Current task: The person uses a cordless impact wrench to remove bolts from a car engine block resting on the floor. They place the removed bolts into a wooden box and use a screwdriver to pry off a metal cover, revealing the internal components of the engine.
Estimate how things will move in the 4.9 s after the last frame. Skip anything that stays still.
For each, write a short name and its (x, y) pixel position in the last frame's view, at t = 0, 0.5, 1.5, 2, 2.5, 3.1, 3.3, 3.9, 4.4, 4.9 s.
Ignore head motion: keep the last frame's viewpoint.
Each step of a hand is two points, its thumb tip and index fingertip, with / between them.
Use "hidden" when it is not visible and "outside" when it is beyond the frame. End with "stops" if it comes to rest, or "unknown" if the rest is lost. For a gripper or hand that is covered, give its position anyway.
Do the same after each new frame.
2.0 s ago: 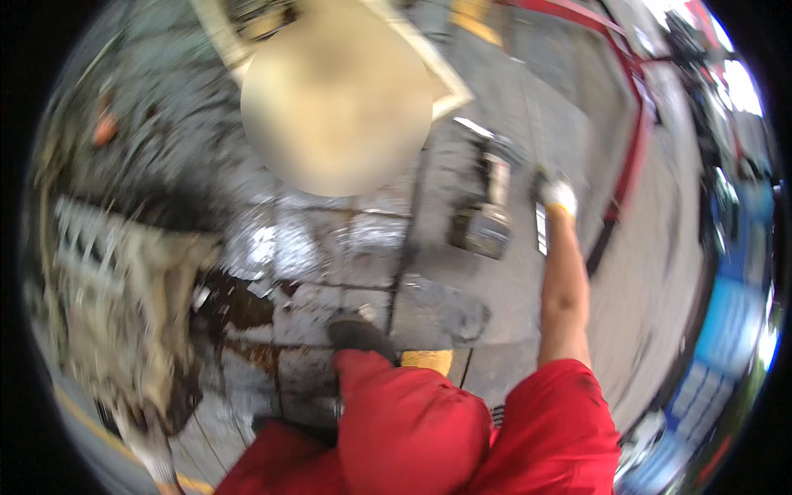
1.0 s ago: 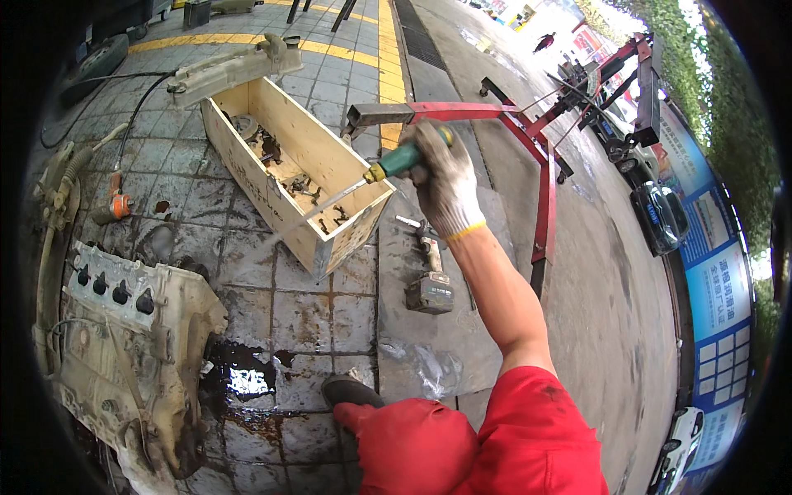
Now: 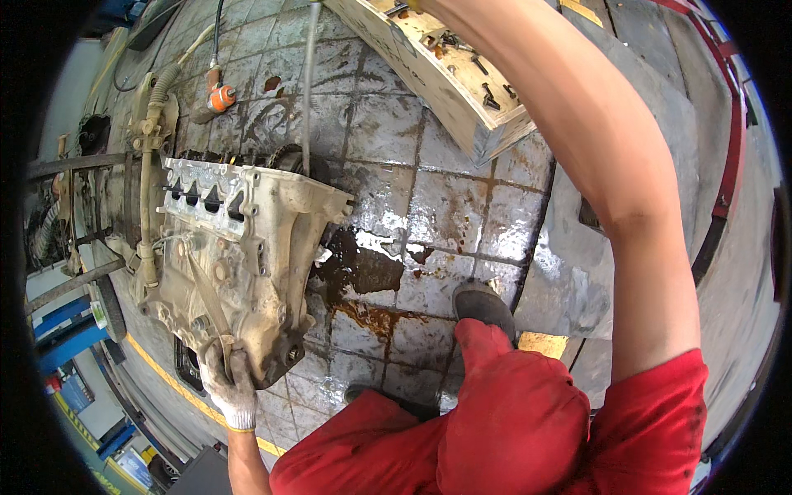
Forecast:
long green-handled screwdriver: (311, 56) (287, 75) (359, 84) (416, 77) (427, 76) (538, 42) (368, 68) (162, 415) (216, 437) (271, 412)
left hand: (234, 355)/(223, 340) (242, 352)/(226, 340) (242, 358)/(227, 343) (248, 361)/(232, 344) (221, 369)/(210, 349) (268, 394)/(260, 389) (305, 386)/(302, 381) (287, 386)/(294, 379) (228, 429)/(216, 418) (255, 482)/(236, 457)

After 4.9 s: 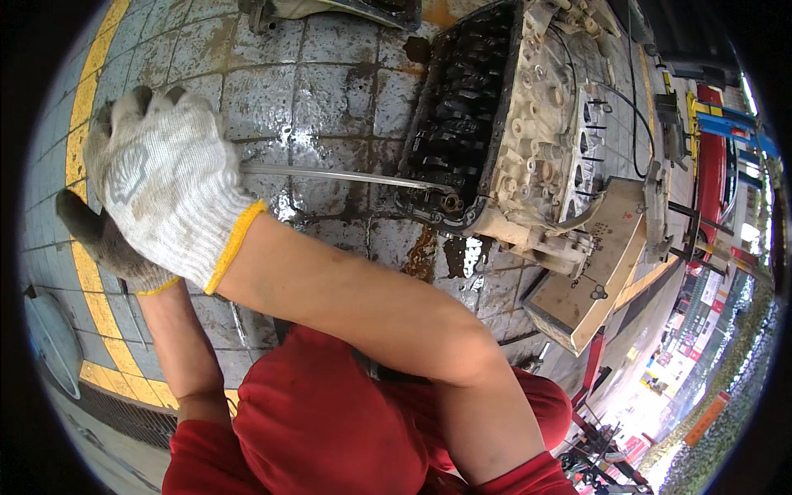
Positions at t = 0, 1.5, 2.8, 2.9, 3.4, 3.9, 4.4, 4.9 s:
long green-handled screwdriver: (291, 172) (314, 219) (480, 409) (466, 403) (467, 389) (469, 373) stops
metal engine timing cover: (517, 235) (517, 235) (517, 235) (517, 235) (517, 235) (504, 233) (505, 244) (493, 264)
left hand: (72, 188)/(121, 97) (106, 247)/(134, 198) (375, 211)/(369, 214) (382, 210)/(370, 208) (402, 221)/(377, 217) (438, 227)/(399, 204) (429, 241)/(406, 243) (409, 271)/(393, 273)
right hand: (117, 166)/(126, 122) (139, 276)/(138, 246) (454, 378)/(471, 368) (446, 373)/(465, 365) (508, 354)/(521, 342) (570, 270)/(567, 274) (568, 270)/(565, 275) (551, 287)/(551, 297)

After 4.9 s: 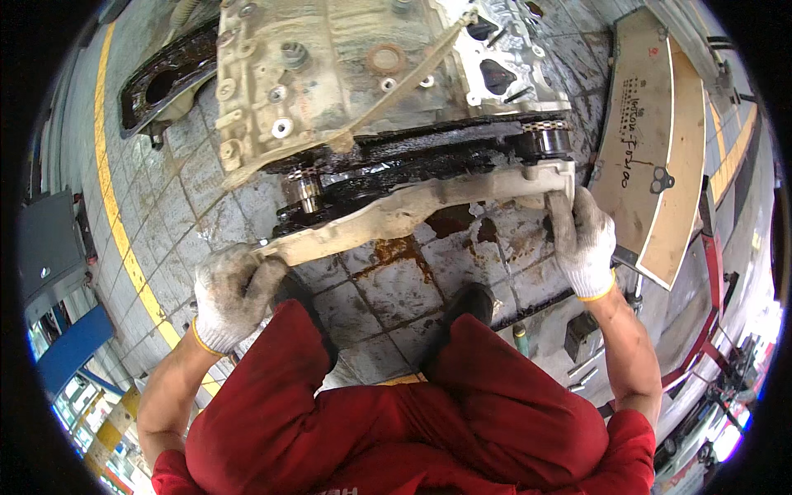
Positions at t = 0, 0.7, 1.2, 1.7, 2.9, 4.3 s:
metal engine timing cover: (418, 204) (423, 232) (438, 256) (433, 269) (432, 291) (481, 273)
left hand: (275, 263)/(268, 270) (294, 305)/(279, 303) (295, 298)/(290, 302) (314, 327)/(307, 304) (325, 324)/(339, 323) (335, 332)/(350, 303)
right hand: (558, 196)/(569, 211) (552, 208)/(561, 217) (567, 271)/(567, 266) (554, 315)/(554, 299) (539, 284)/(518, 284) (591, 282)/(553, 274)

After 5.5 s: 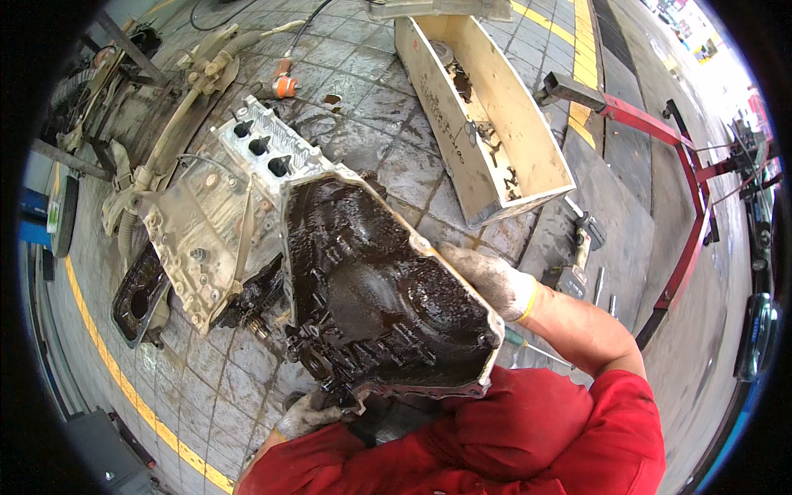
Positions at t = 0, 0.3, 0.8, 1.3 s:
metal engine timing cover: (377, 297) (408, 276) (480, 171) (512, 75)
right hand: (444, 249)/(403, 260) (496, 224)/(454, 211) (608, 161)/(595, 138) (618, 107)/(595, 92)

